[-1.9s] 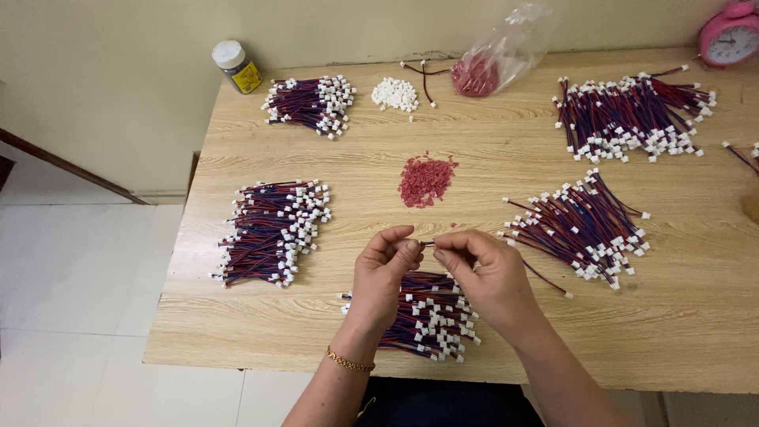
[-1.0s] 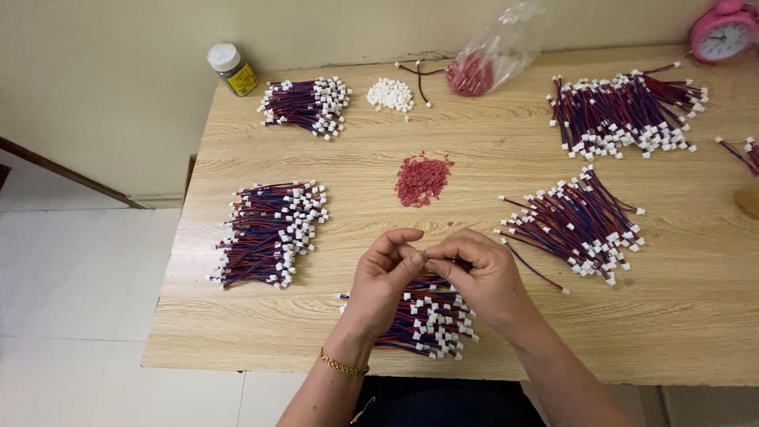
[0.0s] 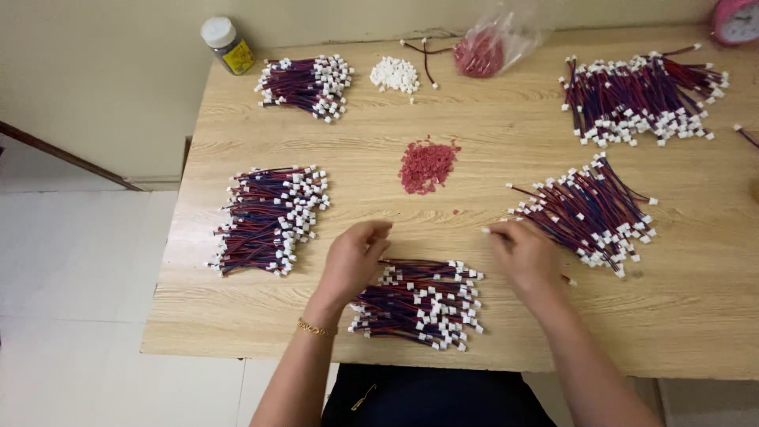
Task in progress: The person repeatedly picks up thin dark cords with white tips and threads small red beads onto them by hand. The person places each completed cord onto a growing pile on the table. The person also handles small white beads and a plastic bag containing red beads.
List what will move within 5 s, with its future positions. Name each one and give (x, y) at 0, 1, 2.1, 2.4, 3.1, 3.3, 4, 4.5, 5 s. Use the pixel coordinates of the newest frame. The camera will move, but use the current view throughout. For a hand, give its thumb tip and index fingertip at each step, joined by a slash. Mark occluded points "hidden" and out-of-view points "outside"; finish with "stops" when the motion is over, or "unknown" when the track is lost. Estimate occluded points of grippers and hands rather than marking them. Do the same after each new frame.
dark cord with white tips: (417, 262) (406, 236) (457, 209) (453, 227) (454, 250) (458, 255) (460, 257) (520, 220) hidden
left hand: (391, 244)/(392, 227) (374, 246)/(377, 243) (413, 236)/(403, 214) (416, 242)/(405, 219) (419, 249)/(413, 226) (417, 251)/(412, 228) (427, 260)/(423, 233) (374, 255)/(379, 240) (375, 265)/(375, 258)
right hand: (492, 239)/(490, 231) (438, 187)/(442, 186) (430, 252)/(428, 241) (432, 241)/(425, 235) (423, 252)/(418, 246) (422, 252)/(423, 247) (435, 265)/(429, 256) (506, 221)/(505, 216) (438, 203)/(431, 197)

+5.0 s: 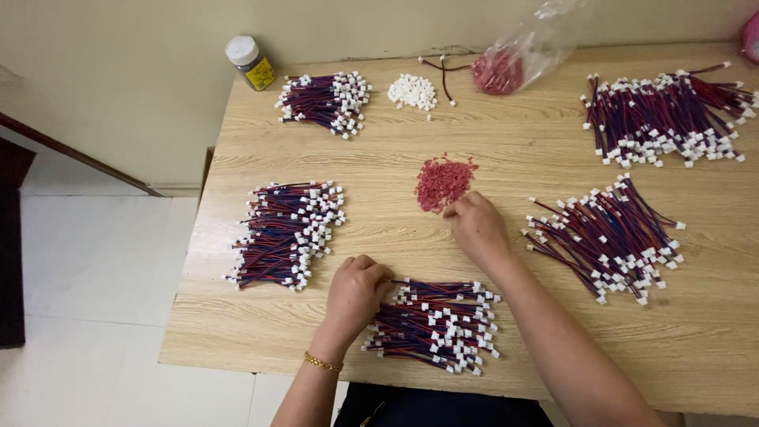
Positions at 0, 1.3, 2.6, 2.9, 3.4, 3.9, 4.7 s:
dark cord with white tips: (432, 283) (422, 271) (468, 274) (470, 278) (473, 276) (474, 277) (515, 236)
left hand: (389, 284)/(390, 278) (396, 270)/(396, 262) (429, 269)/(423, 248) (432, 272)/(428, 250) (431, 275)/(425, 246) (438, 281)/(434, 250) (404, 277)/(407, 259)
right hand: (454, 223)/(447, 216) (462, 225)/(467, 220) (439, 274)/(430, 267) (439, 275)/(435, 268) (440, 284)/(436, 275) (445, 283)/(441, 281) (501, 241)/(503, 233)

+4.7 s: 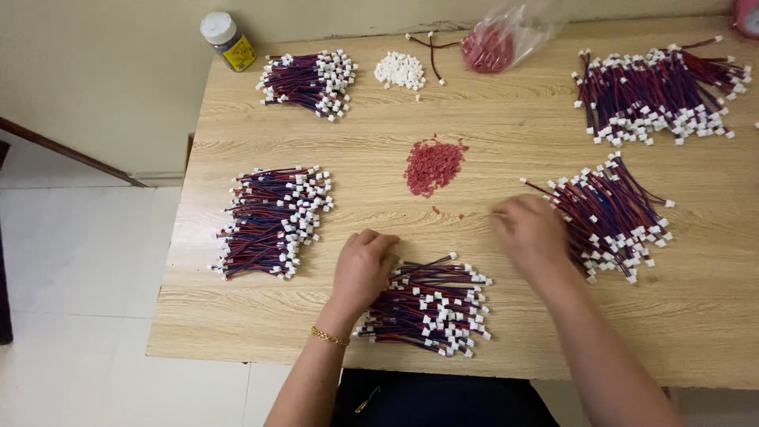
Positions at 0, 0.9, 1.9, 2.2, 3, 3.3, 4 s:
dark cord with white tips: (425, 264) (425, 268) (461, 255) (458, 262) (458, 261) (463, 262) (517, 227)
left hand: (396, 261)/(398, 243) (404, 268)/(405, 262) (417, 244)/(414, 227) (417, 248)/(416, 227) (413, 246)/(410, 221) (423, 257)/(421, 230) (388, 272)/(391, 258)
right hand: (494, 222)/(496, 214) (441, 210)/(444, 206) (432, 256)/(429, 250) (427, 262)/(422, 254) (428, 259)/(418, 253) (434, 268)/(429, 260) (507, 231)/(506, 224)

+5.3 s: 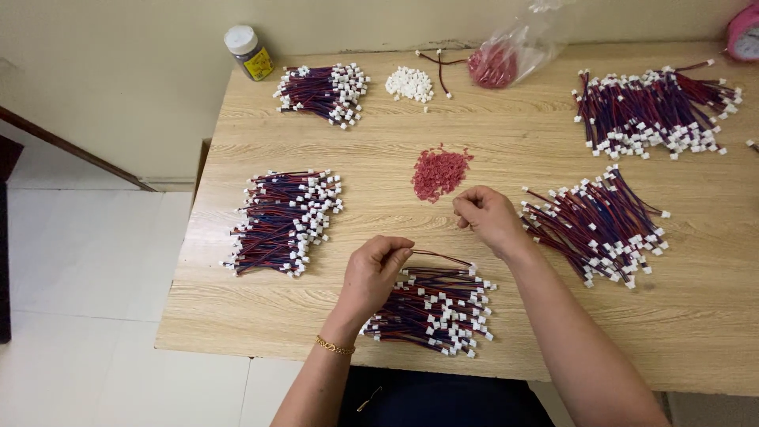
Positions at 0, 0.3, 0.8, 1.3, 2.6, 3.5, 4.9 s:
dark cord with white tips: (439, 255) (441, 259) (439, 254) (435, 251) (440, 258) (435, 236) (472, 256)
left hand: (408, 249)/(411, 245) (411, 253)/(414, 250) (408, 249)/(413, 242) (406, 249)/(412, 243) (410, 253)/(415, 248) (410, 239)/(410, 228) (441, 258)/(433, 224)
right hand: (455, 204)/(458, 203) (455, 209)/(458, 202) (445, 212)/(443, 202) (446, 208)/(439, 202) (436, 211)/(442, 209) (435, 265)/(430, 247) (453, 265)/(446, 256)

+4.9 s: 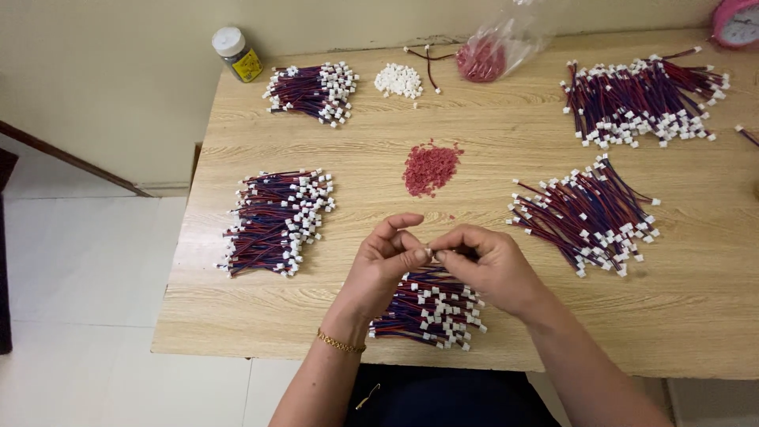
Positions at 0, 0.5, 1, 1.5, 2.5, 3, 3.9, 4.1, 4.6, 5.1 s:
dark cord with white tips: (460, 250) (467, 239) (532, 208) hidden hidden hidden hidden hidden hidden hidden
dark cord with white tips: hidden hidden (428, 260) (424, 256) (417, 234) (419, 235) (416, 225) (417, 225) (439, 245) (451, 254)
left hand: (429, 253)/(421, 220) (423, 253)/(424, 226) (397, 265)/(400, 257) (393, 254)/(396, 252) (382, 240)/(386, 234) (384, 241)/(388, 235) (385, 231)/(387, 222) (393, 228)/(398, 218) (415, 242)/(409, 222) (417, 248)/(413, 227)
right hand: (440, 260)/(433, 251) (459, 249)/(456, 235) (522, 210)/(521, 201) (432, 203)/(435, 195) (448, 203)/(449, 197) (448, 194)/(450, 192) (447, 209)/(443, 197) (418, 246)/(416, 226) (423, 242)/(420, 238) (424, 250)/(419, 248)

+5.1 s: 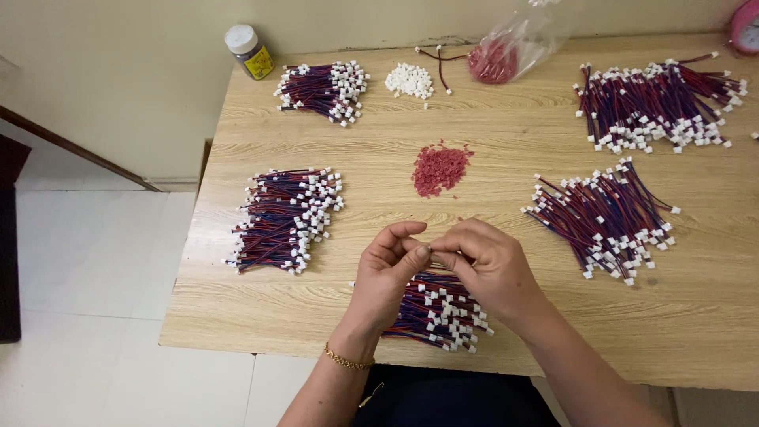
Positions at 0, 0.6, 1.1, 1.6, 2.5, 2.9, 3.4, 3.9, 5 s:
dark cord with white tips: (460, 255) (465, 259) (523, 222) hidden hidden hidden hidden hidden hidden
dark cord with white tips: hidden hidden (437, 265) (434, 261) (447, 231) (451, 220) (472, 235) (463, 249) (467, 259)
left hand: (426, 249)/(422, 228) (434, 260)/(430, 232) (413, 258)/(412, 242) (399, 271)/(400, 262) (414, 244)/(411, 231) (407, 234)/(406, 225) (423, 238)/(424, 229) (427, 247)/(421, 227) (436, 260)/(434, 235)
right hand: (434, 250)/(428, 249) (445, 265)/(440, 256) (516, 228)/(513, 219) (454, 201)/(459, 193) (478, 210)/(471, 198) (493, 223)/(493, 222) (438, 243)/(431, 233) (430, 248)/(430, 240) (440, 264)/(437, 257)

